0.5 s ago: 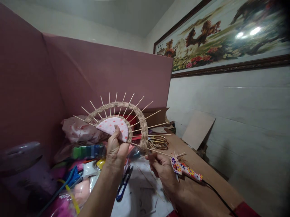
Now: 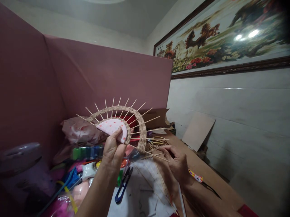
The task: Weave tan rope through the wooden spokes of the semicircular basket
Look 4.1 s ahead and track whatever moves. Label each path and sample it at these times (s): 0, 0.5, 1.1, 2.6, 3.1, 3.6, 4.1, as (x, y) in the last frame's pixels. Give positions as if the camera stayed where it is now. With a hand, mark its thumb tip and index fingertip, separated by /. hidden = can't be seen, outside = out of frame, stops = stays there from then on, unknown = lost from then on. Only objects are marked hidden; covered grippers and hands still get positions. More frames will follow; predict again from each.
semicircular woven basket with wooden spokes: (118, 122) (119, 123) (134, 124) (131, 125) (131, 124) (131, 124) (136, 122)
tan rope: (159, 148) (167, 147) (159, 154) (154, 154) (156, 150) (152, 153) (153, 157)
left hand: (122, 128)/(120, 123) (123, 131)/(120, 125) (130, 131)/(133, 126) (128, 129)/(138, 127) (129, 128)/(142, 130) (129, 128)/(140, 130) (129, 127)/(145, 130)
right hand: (163, 150)/(161, 150) (171, 146)/(170, 148) (154, 147)/(156, 150) (150, 151)/(148, 151) (150, 146)/(148, 141) (150, 153)/(148, 153) (149, 145)/(146, 143)

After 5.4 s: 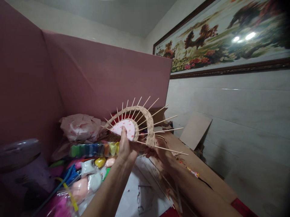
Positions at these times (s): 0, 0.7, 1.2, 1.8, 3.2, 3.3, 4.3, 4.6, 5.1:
semicircular woven basket with wooden spokes: (130, 122) (127, 122) (127, 121) (133, 121) (135, 120) (135, 120) (134, 118) (134, 117) (126, 117)
tan rope: (153, 160) (152, 157) (153, 164) (155, 153) (171, 149) (172, 149) (169, 151) (169, 148) (169, 134)
left hand: (126, 127)/(136, 128) (122, 126)/(130, 127) (123, 126)/(131, 128) (130, 125)/(140, 127) (137, 128)/(141, 128) (137, 128)/(141, 128) (139, 127)/(139, 126) (139, 128)/(140, 126) (129, 125)/(129, 125)
right hand: (146, 141)/(142, 143) (159, 150)/(159, 155) (156, 208)/(155, 206) (149, 143)/(147, 138) (163, 148)/(164, 147) (163, 148)/(164, 148) (161, 147)/(159, 145) (161, 142)/(159, 141) (168, 135)/(168, 135)

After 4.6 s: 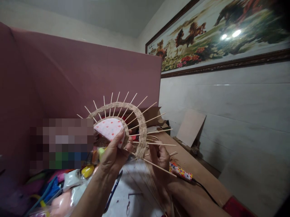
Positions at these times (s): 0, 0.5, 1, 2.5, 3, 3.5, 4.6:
semicircular woven basket with wooden spokes: (119, 121) (110, 121) (114, 122) (121, 123) (82, 118) (92, 120) (148, 161)
tan rope: (150, 157) (152, 139) (149, 142) hidden (111, 190) (111, 190) (120, 150)
left hand: (125, 132)/(126, 130) (114, 130)/(114, 129) (116, 134)/(118, 135) (118, 128)/(129, 131) (99, 124)/(109, 126) (104, 128)/(117, 129) (133, 144)/(133, 144)
right hand: (150, 146)/(149, 145) (158, 137)/(158, 137) (158, 138)/(156, 137) unknown

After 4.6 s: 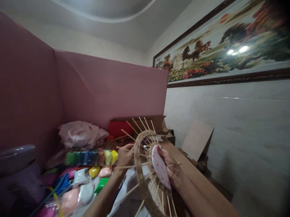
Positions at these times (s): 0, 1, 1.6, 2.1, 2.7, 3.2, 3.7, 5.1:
semicircular woven basket with wooden spokes: (152, 166) hidden (153, 171) (153, 170) (154, 169) (156, 169) (155, 168) (158, 161)
tan rope: (129, 151) (132, 142) (123, 138) (130, 145) (129, 147) (116, 158) (123, 154) (126, 164)
left hand: (139, 148)/(139, 149) (130, 145)/(128, 149) (121, 138)/(121, 137) (129, 146)/(130, 148) (132, 147)/(127, 154) (121, 133)/(129, 149) (128, 137)/(132, 151) (137, 150)/(129, 158)

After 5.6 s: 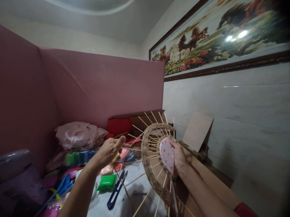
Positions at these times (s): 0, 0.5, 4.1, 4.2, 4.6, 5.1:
semicircular woven basket with wooden spokes: (159, 154) (159, 153) (164, 143) (165, 143) (163, 143) (162, 139)
tan rope: (116, 163) (123, 169) (129, 188) (131, 189) (131, 187) (128, 185)
left hand: (126, 136)/(127, 152) (137, 146)/(129, 161) (141, 163)/(141, 172) (143, 164)/(143, 173) (142, 163)/(145, 170) (138, 159)/(140, 166)
right hand: (168, 138)/(169, 141) (169, 138)/(170, 140) (181, 137)/(174, 140) (179, 138)/(173, 140) (178, 138)/(170, 139) (172, 137)/(171, 137)

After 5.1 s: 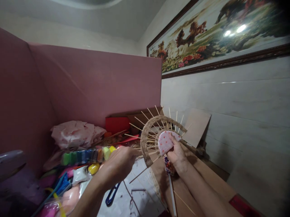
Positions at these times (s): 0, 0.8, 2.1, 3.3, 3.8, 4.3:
semicircular woven basket with wooden spokes: (160, 136) hidden (174, 130) (164, 135) stops
tan rope: (125, 182) (129, 169) (131, 180) (132, 169) (132, 166) (129, 163)
left hand: (135, 157)/(137, 163) (137, 145)/(148, 152) (148, 164)/(147, 174) (142, 148)/(138, 153) (135, 147)/(135, 146) (128, 144)/(129, 146)

